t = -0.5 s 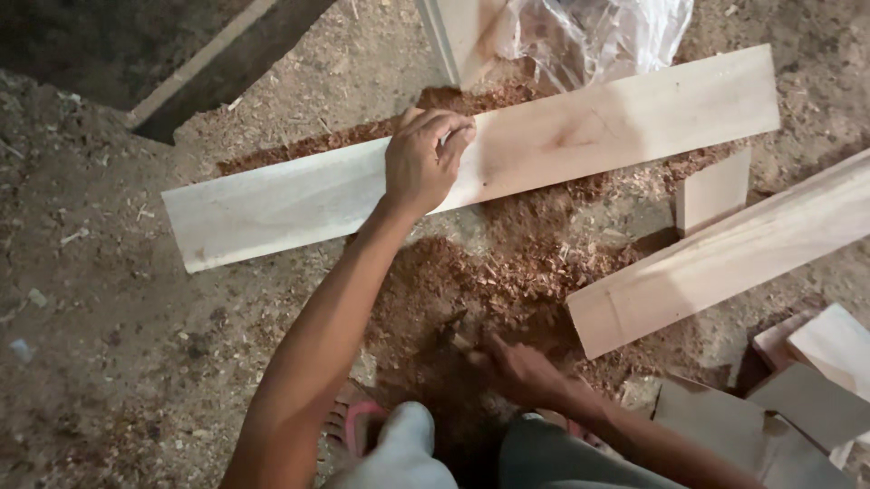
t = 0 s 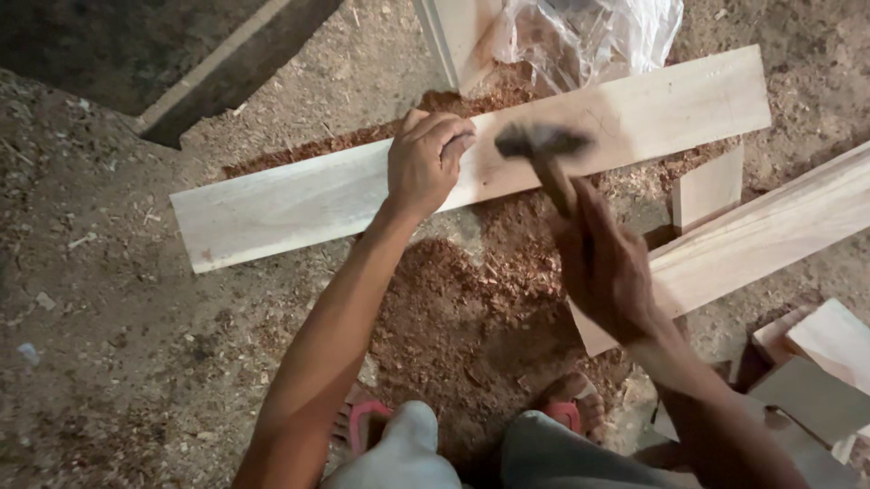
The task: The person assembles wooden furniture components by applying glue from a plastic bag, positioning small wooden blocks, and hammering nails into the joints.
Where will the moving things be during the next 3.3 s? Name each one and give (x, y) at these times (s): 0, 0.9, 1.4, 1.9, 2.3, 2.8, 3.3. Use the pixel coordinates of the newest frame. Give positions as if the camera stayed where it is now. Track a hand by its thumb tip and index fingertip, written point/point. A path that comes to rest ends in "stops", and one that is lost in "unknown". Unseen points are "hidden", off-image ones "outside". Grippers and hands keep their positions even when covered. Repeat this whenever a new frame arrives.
hammer with wooden handle: (551, 171) (525, 150) (507, 147) (546, 109) (600, 103) (504, 150) (519, 214)
left hand: (474, 136)/(469, 130) (441, 130)/(453, 113) (444, 132)/(462, 122) (441, 131)/(466, 118) (438, 136)/(468, 121) (434, 135)/(469, 121) (441, 146)/(468, 123)
right hand: (560, 226)/(555, 199) (542, 200)/(544, 152) (537, 191)/(530, 143) (545, 183)/(542, 132) (559, 186)/(550, 138) (544, 193)/(541, 147) (551, 257)/(541, 208)

